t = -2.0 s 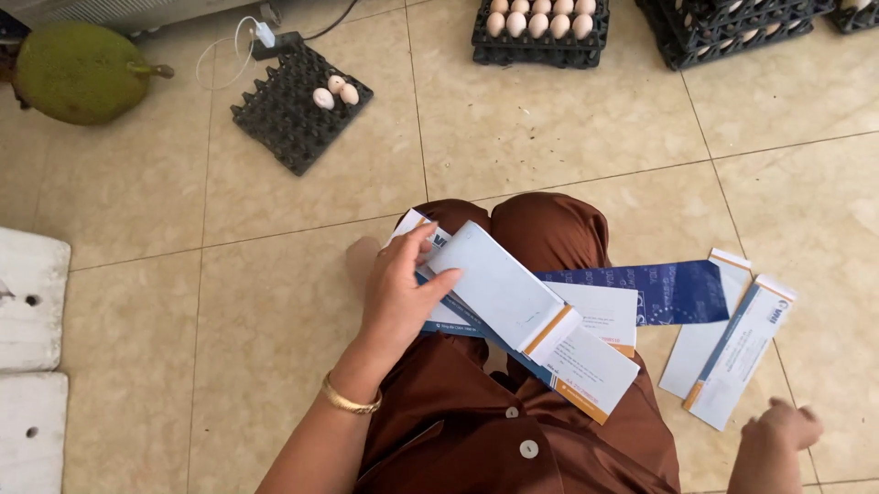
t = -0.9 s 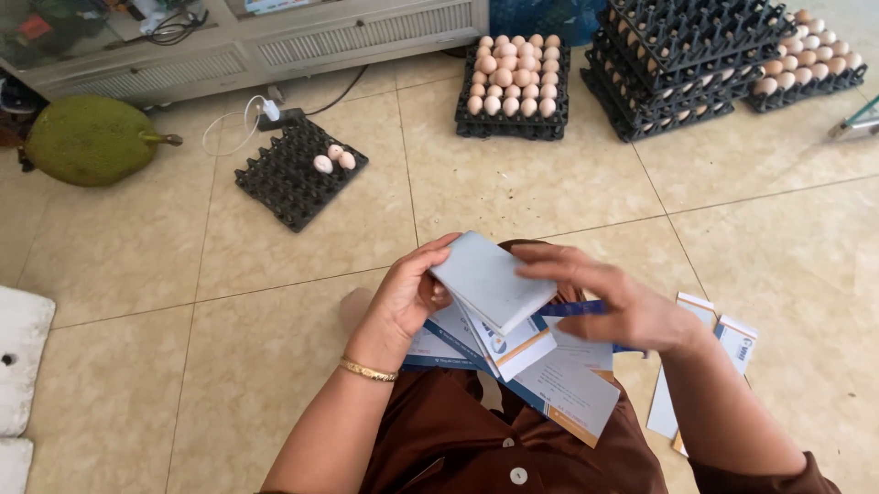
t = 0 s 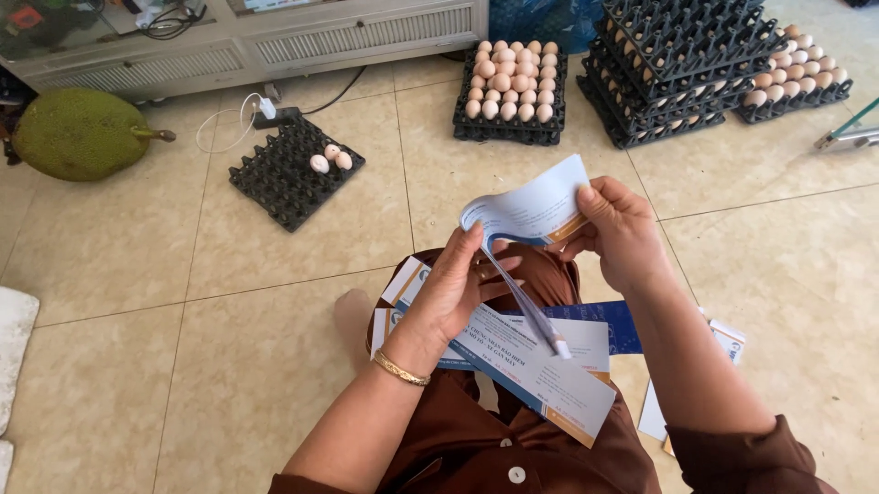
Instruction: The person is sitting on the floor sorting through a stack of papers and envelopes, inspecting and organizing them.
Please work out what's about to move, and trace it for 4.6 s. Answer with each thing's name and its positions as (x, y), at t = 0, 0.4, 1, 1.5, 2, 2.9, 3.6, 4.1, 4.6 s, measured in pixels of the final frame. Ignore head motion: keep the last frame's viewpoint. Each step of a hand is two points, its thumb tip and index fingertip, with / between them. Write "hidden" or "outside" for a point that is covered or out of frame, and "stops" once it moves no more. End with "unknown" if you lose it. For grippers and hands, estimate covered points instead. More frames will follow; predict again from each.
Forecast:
folded pale blue paper booklet: (511, 226) (544, 229) (632, 265) (875, 299) (749, 347) (704, 349) stops
VNI booklet with yellow page: (501, 350) (501, 350) (501, 350) (501, 350) (501, 350) (510, 337) (496, 315) (492, 304) (478, 309)
left hand: (479, 222)/(486, 221) (519, 205)/(525, 227) (602, 207)/(602, 224) (447, 231)/(456, 215) (322, 264)/(325, 266) (401, 291)/(381, 261) (402, 273)/(396, 266) (469, 325)/(461, 303) (490, 357)/(471, 324)
right hand: (582, 187)/(572, 201) (569, 211)/(587, 145) (605, 227)/(611, 198) (838, 321)/(843, 313) (729, 412)/(716, 383) (708, 385)/(716, 373) (537, 323)/(525, 257) (507, 306)/(486, 281) (487, 331)/(477, 307)

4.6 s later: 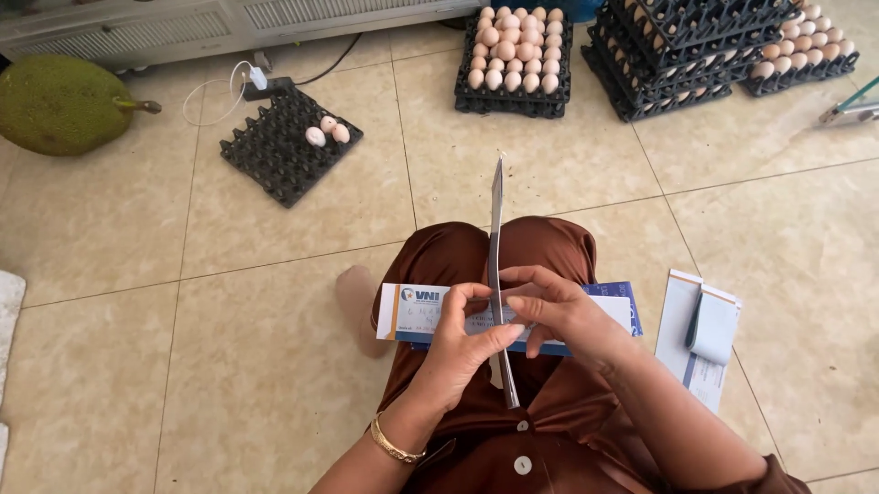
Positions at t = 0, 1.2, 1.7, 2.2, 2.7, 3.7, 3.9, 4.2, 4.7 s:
VNI booklet with yellow page: (496, 281) (511, 266) (516, 263) (515, 262) (517, 261) (536, 255) (531, 244) (522, 229) (519, 212)
left hand: (516, 329)/(491, 297) (515, 324)/(491, 257) (529, 321)/(501, 250) (536, 323)/(497, 249) (549, 319)/(507, 247) (536, 314)/(514, 245) (525, 308)/(507, 243) (496, 317)/(484, 243) (440, 338)/(468, 272)
right hand: (510, 303)/(497, 279) (536, 302)/(517, 271) (540, 299)/(521, 270) (537, 298)/(526, 262) (532, 301)/(526, 263) (578, 288)/(560, 251) (586, 283)/(565, 249) (609, 268)/(591, 234) (636, 233)/(604, 208)

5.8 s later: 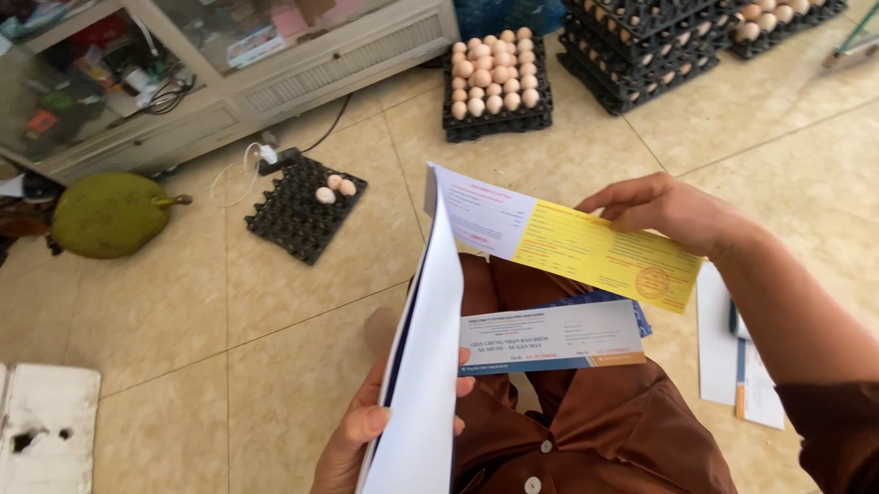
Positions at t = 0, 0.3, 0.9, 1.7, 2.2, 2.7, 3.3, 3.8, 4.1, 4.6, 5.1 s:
VNI booklet with yellow page: (481, 247) (475, 256) (478, 277) (588, 214) (634, 188) (613, 205) (487, 344) (490, 382) (522, 390) (513, 387) (506, 384)
VNI booklet with handwriting and blue carbon sheet: (522, 340) (522, 340) (522, 340) (508, 341) (522, 352) (525, 381) (523, 368) (473, 382) (512, 390) (496, 387) (504, 397)
left hand: (389, 403)/(431, 333) (398, 407)/(439, 335) (464, 346)/(468, 285) (434, 333)/(405, 305) (416, 360)/(403, 357) (397, 417)/(381, 416) (406, 384)/(394, 391) (382, 394)/(367, 384) unknown
right hand: (619, 223)/(581, 217) (608, 226)/(578, 221) (567, 244)/(531, 234) (630, 217)/(601, 191) (692, 202)/(656, 172) (688, 212)/(648, 191) (559, 342)/(519, 342) (562, 394)/(533, 372) (562, 403)/(536, 375) (582, 394)/(551, 367) (593, 395)/(564, 379)

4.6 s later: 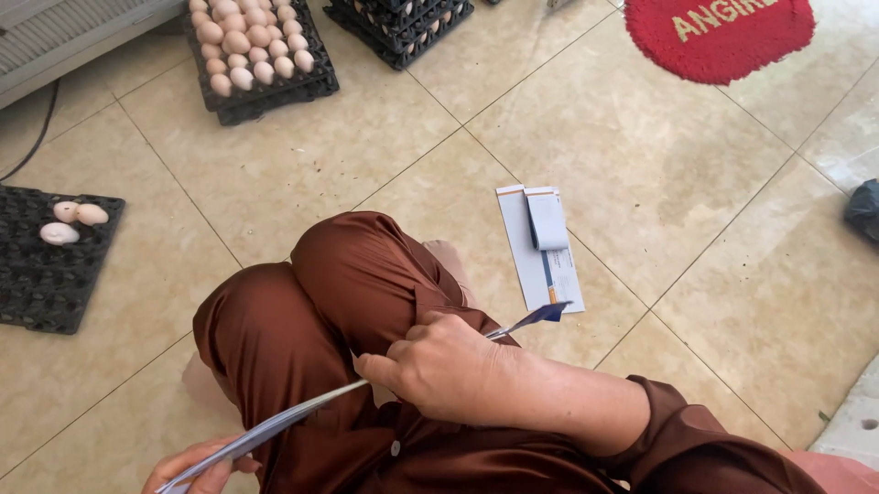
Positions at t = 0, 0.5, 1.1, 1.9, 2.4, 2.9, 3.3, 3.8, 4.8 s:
VNI booklet with yellow page: (343, 391) (338, 390) (358, 373) (346, 347) (329, 358) (329, 367) (346, 284) (328, 271) (296, 332)
VNI booklet with handwriting and blue carbon sheet: (323, 402) (337, 405) (355, 390) (354, 381) (353, 392) (343, 408) (327, 374) (331, 369) (198, 431)
left hand: (225, 461)/(228, 447) (247, 453)/(241, 443) (259, 446)/(256, 419) (243, 416)/(203, 392) (250, 461)/(235, 457) (248, 492)/(245, 489) (217, 458)/(188, 440) (208, 431)/(145, 412) (441, 401)/(376, 350)
right hand: (401, 375)/(365, 362) (416, 369)/(386, 364) (406, 355)/(397, 350) (400, 329)/(395, 336) (381, 328)/(386, 335) (379, 338)/(380, 354) (366, 257)/(359, 258) (354, 233)/(347, 238) (415, 319)/(392, 301)

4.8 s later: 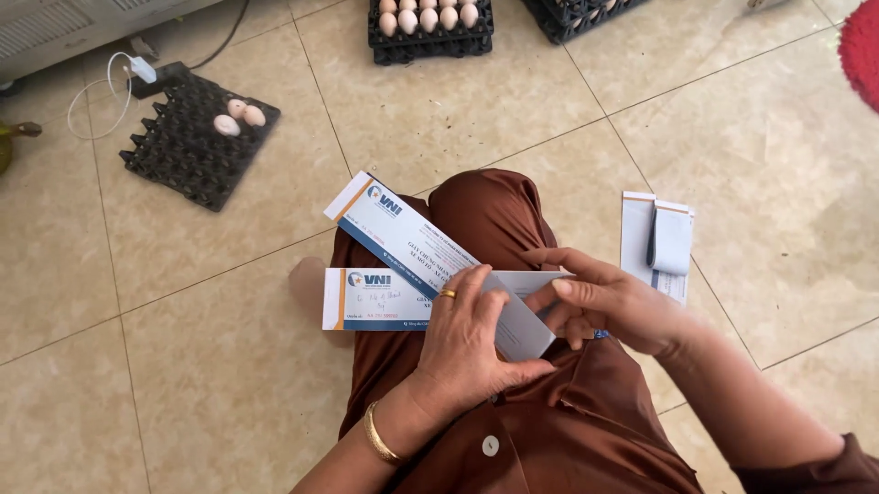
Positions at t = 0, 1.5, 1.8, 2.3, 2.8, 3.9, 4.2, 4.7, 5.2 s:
VNI booklet with yellow page: (433, 261) (414, 247) stops
left hand: (547, 372)/(500, 302) (461, 283)/(456, 263) (449, 286)/(447, 260) (463, 287)/(447, 262) (465, 288)/(452, 265) (470, 294)/(447, 267) (469, 295)/(450, 268) (470, 291)/(449, 265) (470, 288)/(446, 260)
right hand: (555, 285)/(526, 262) (498, 277)/(493, 229) (489, 282)/(475, 262) (475, 303)/(471, 262) (478, 304)/(474, 263) (482, 303)/(475, 268) (483, 305)/(476, 265) (502, 276)/(493, 226) (473, 313)/(474, 261)

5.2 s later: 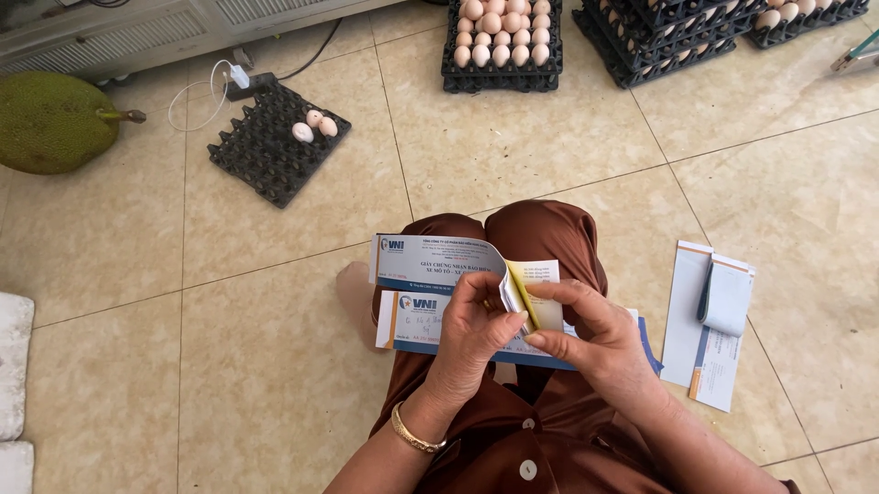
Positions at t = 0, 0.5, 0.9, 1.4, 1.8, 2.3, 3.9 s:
VNI booklet with yellow page: (474, 263) (484, 274) (446, 266) (428, 269) (439, 269) (442, 268) (504, 332)
left hand: (526, 315)/(503, 285) (474, 302)/(485, 279) (275, 303)/(278, 292) (216, 316)/(216, 309) (228, 314)/(233, 320) (232, 310)/(235, 309) (387, 323)/(356, 275)
right hand: (524, 341)/(532, 290) (580, 287)/(574, 265) (595, 270)/(588, 248) (619, 264)/(617, 242) (641, 263)/(643, 246) (642, 264)/(639, 244) (662, 319)/(661, 277)

